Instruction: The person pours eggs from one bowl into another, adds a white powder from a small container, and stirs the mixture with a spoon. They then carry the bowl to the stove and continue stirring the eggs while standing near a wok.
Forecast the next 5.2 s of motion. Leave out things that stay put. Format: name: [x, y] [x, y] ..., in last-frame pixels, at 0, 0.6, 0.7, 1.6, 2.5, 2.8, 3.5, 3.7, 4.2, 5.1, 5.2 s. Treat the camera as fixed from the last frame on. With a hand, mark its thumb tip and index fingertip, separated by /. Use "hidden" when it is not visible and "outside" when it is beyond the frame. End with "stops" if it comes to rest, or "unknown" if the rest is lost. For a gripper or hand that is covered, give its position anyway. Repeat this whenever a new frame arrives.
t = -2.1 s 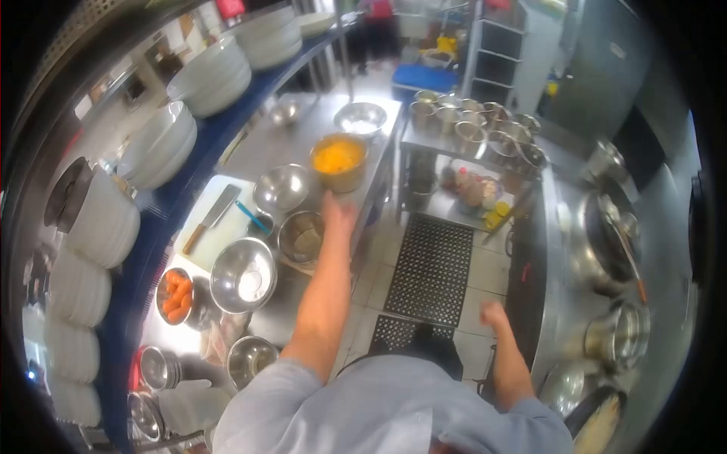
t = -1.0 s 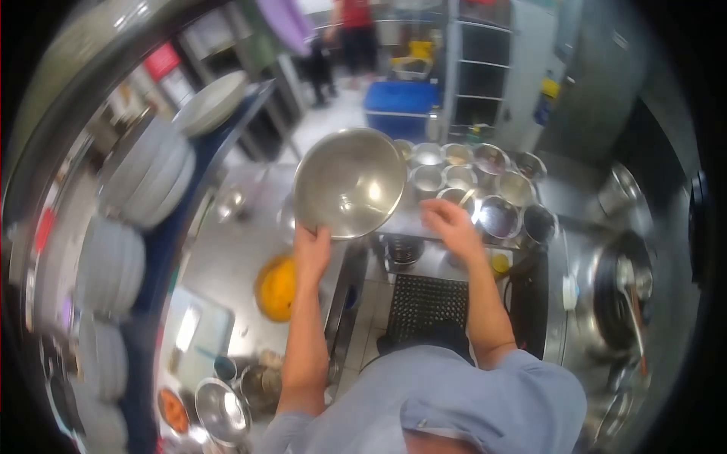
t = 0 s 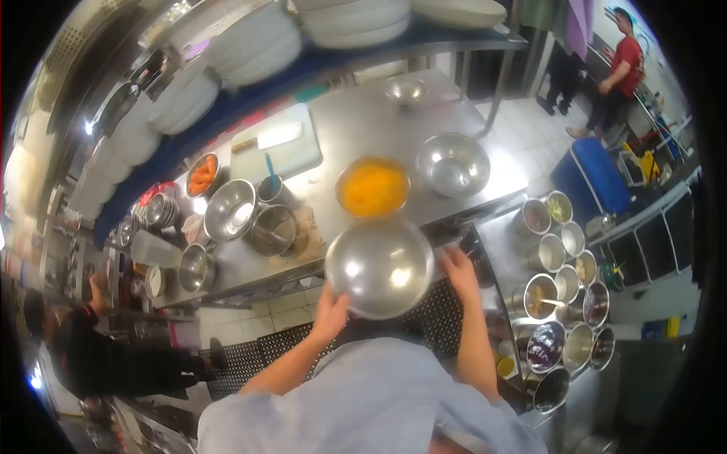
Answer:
steel mixing bowl: [379, 268] [332, 246] [332, 241] [340, 208] [341, 205] [339, 206] [332, 210] [335, 210] [333, 206] [383, 201] [401, 203]
tall steel pot of eggs: [373, 188] [366, 180] [364, 176] [363, 147] [361, 145] [362, 144] [378, 154] [381, 155] [378, 156] [337, 165] [337, 165]
left hand: [347, 293]/[344, 275] [324, 272]/[308, 263] [325, 265]/[309, 260] [331, 229]/[322, 225] [330, 225]/[325, 223] [330, 226]/[323, 223] [327, 234]/[312, 229] [330, 236]/[313, 230] [325, 229]/[305, 223] [355, 219]/[348, 200] [374, 221]/[366, 196]
right hand: [444, 257]/[447, 247] [396, 172]/[393, 155] [391, 163]/[385, 145] [380, 120]/[369, 110] [377, 117]/[366, 107] [379, 118]/[369, 107] [403, 135]/[393, 123] [406, 137]/[397, 125] [405, 138]/[398, 128] [477, 194]/[471, 200] [524, 229]/[524, 228]

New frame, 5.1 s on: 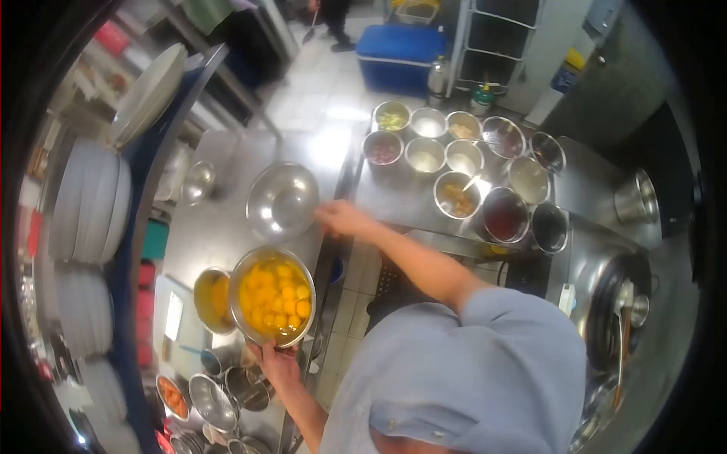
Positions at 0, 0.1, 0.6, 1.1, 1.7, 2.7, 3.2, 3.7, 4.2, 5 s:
steel mixing bowl: [273, 296] [283, 285] [363, 207] [390, 160] [387, 142] [384, 141] [404, 136] [402, 135] [407, 133] [400, 134]
small metal spoon: hidden hidden hidden [461, 127] [461, 94] [454, 102] [479, 143] [480, 146] [468, 92] [483, 112]
left hand: [271, 340]/[253, 329] [281, 329]/[257, 315] [355, 246]/[331, 228] [377, 189]/[359, 172] [369, 166]/[356, 153] [367, 163]/[353, 151] [386, 156]/[371, 142] [382, 157]/[369, 141] [388, 152]/[374, 138] [380, 156]/[368, 141]
right hand: [317, 215]/[320, 219] [379, 187]/[380, 183] [481, 117]/[480, 120] [464, 114]/[460, 113] [476, 89]/[468, 92] [471, 96]/[465, 100] [489, 127]/[486, 129] [491, 129]/[486, 131] [491, 96]/[484, 96] [488, 123]/[487, 127]

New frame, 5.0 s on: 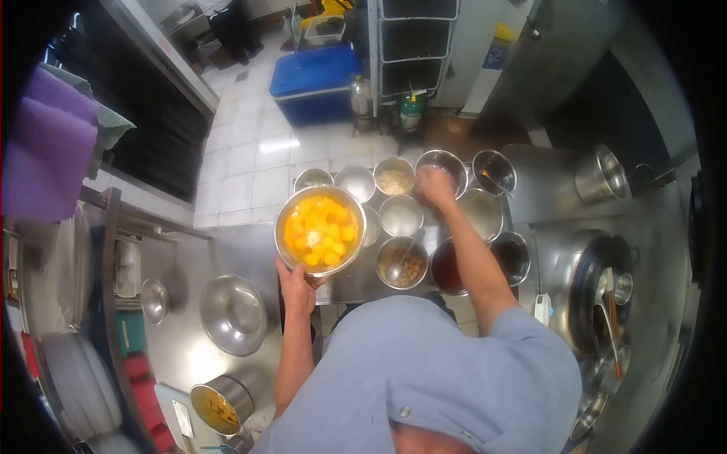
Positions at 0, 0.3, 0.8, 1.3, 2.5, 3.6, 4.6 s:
steel mixing bowl: [320, 230] [316, 232] [309, 234] [284, 254] [290, 259] [289, 333] outside
small metal spoon: [410, 172] [417, 172] [383, 185] [387, 227] [404, 212] hidden hidden
left hand: [304, 266]/[289, 247] [302, 266]/[287, 250] [297, 269]/[280, 253] [279, 292]/[259, 278] [286, 296]/[266, 281] [304, 362]/[280, 361] outside
right hand: [420, 173]/[419, 174] [433, 164]/[428, 167] [404, 181]/[395, 180] [383, 213]/[380, 214] [397, 196]/[395, 198] [376, 230]/[372, 221] [331, 447]/[335, 441]

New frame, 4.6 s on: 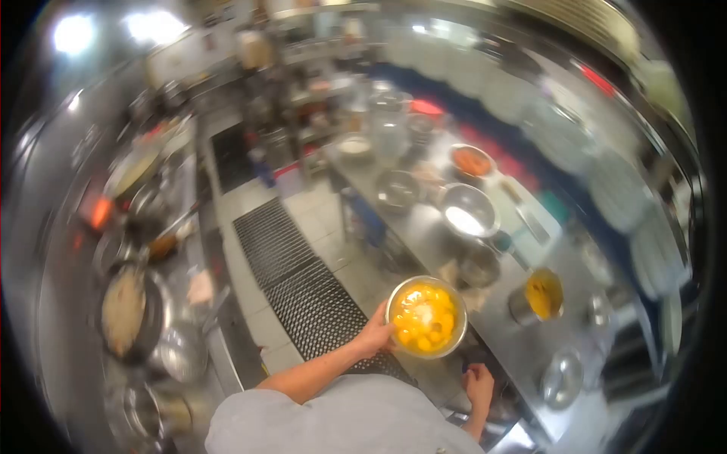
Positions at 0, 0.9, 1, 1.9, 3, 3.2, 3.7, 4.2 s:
steel mixing bowl: [426, 317] [279, 362] [263, 380] [210, 428] [215, 432] stops
left hand: [398, 328]/[395, 300] [288, 393]/[262, 392] [277, 408]/[253, 408] [226, 444]/[221, 449] outside outside outside outside
right hand: [471, 367]/[469, 374] [387, 327]/[392, 325] [385, 333]/[388, 330] [330, 360]/[338, 358] [353, 433]/[349, 428] [356, 420]/[352, 415] [369, 449]/[364, 443] outside

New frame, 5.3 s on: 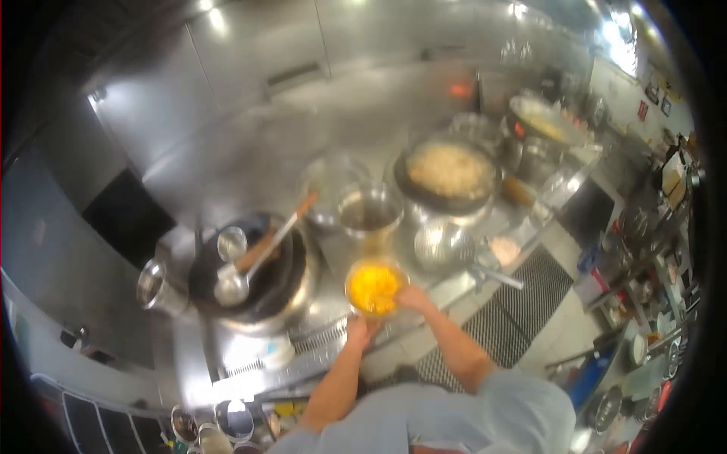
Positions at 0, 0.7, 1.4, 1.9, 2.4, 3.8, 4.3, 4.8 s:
small metal spoon: [386, 297] [384, 300] [391, 297] [394, 295] [397, 292] [388, 301] [402, 293] [398, 291]
left hand: [367, 309]/[368, 308] [362, 314]/[354, 314] [365, 308]/[359, 307] [365, 308]/[359, 308] [363, 305]/[357, 305] [360, 311]/[355, 311] [363, 307]/[353, 300] [360, 304]/[353, 297]
right hand: [394, 299]/[396, 299] [393, 306]/[392, 304] [397, 302]/[399, 299] [396, 298]/[397, 294] [403, 293]/[403, 291] [393, 307]/[397, 306] [405, 293]/[408, 290] [403, 291]/[402, 293]

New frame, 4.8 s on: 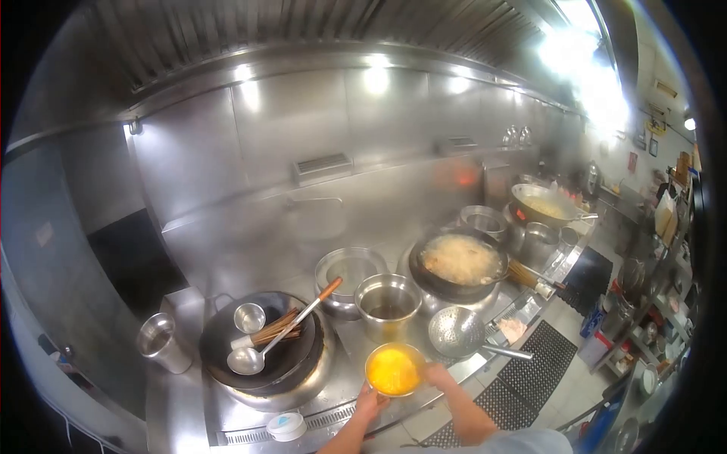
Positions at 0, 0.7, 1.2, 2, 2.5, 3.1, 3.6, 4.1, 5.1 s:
small metal spoon: [415, 372] [405, 377] [411, 374] [409, 372] [406, 372] [405, 368] [398, 376] [404, 373] [407, 367]

